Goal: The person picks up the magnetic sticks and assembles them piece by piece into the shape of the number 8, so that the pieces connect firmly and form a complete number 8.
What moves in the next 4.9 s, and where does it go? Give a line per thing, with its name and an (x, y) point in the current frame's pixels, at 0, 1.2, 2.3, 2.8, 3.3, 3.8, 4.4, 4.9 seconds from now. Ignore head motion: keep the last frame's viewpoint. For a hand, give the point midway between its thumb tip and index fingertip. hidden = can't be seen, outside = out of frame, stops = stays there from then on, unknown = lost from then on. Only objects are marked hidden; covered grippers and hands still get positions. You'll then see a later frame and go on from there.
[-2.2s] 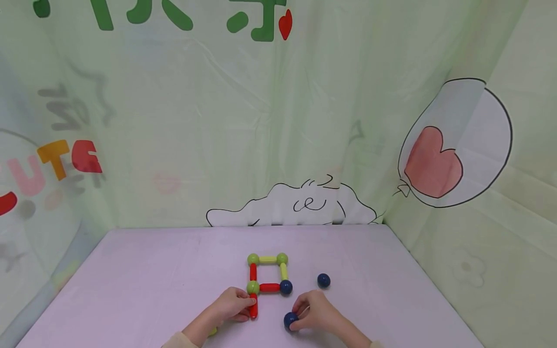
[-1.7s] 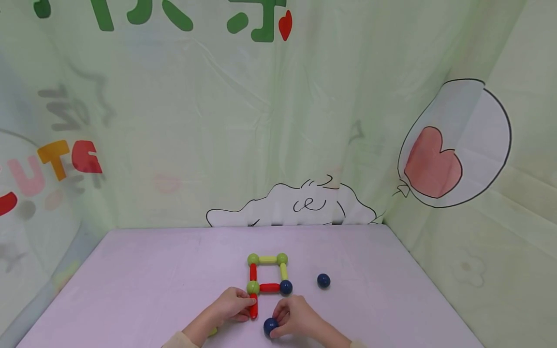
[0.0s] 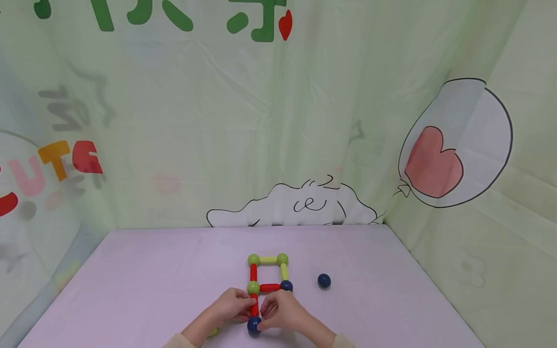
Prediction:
red magnetic stick: hidden hidden hidden (206, 324) (206, 323) (208, 320) (220, 308) (243, 304)
left hand: (268, 301) (267, 301) (260, 293) (231, 304) (219, 320) (220, 321) (233, 311) (260, 306)
right hand: (272, 318) (297, 285) stops

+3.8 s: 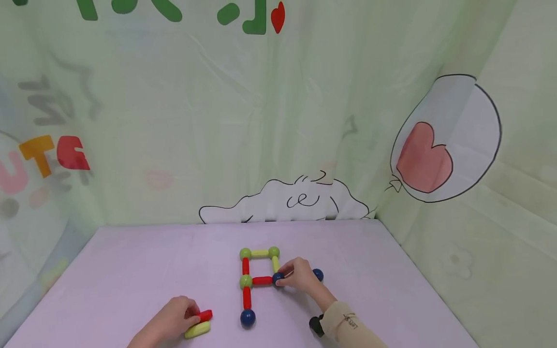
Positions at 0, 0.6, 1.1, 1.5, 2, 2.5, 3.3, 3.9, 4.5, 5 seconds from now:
red magnetic stick: (201, 317) (213, 305) (236, 300) (261, 308) (265, 314) stops
left hand: (213, 317) (226, 307) (253, 302) (275, 309) (278, 315) (279, 317) (276, 316) stops
right hand: (290, 278) (290, 278) (290, 278) (290, 278) (290, 278) (290, 278) (290, 278) (289, 277) (302, 269) (319, 268)

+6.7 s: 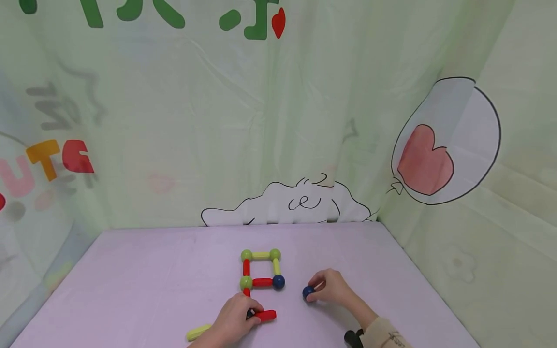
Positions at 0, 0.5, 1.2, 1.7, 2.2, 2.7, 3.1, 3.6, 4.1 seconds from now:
dark blue magnetic ball: (309, 294) (294, 307) (283, 314) stops
left hand: (276, 316) (275, 316) (275, 317) (276, 317) (272, 315) (252, 304) (231, 310) (221, 331) (217, 334)
right hand: (321, 292) (306, 304) (295, 312) stops

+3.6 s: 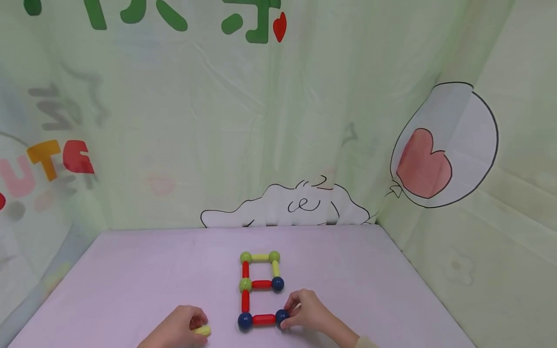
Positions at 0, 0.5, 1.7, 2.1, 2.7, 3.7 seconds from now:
yellow magnetic stick: (200, 332) (200, 332) (230, 306) (248, 298) (266, 295) (280, 300)
left hand: (220, 333) (216, 335) (247, 302) (264, 296) (281, 293) (294, 299)

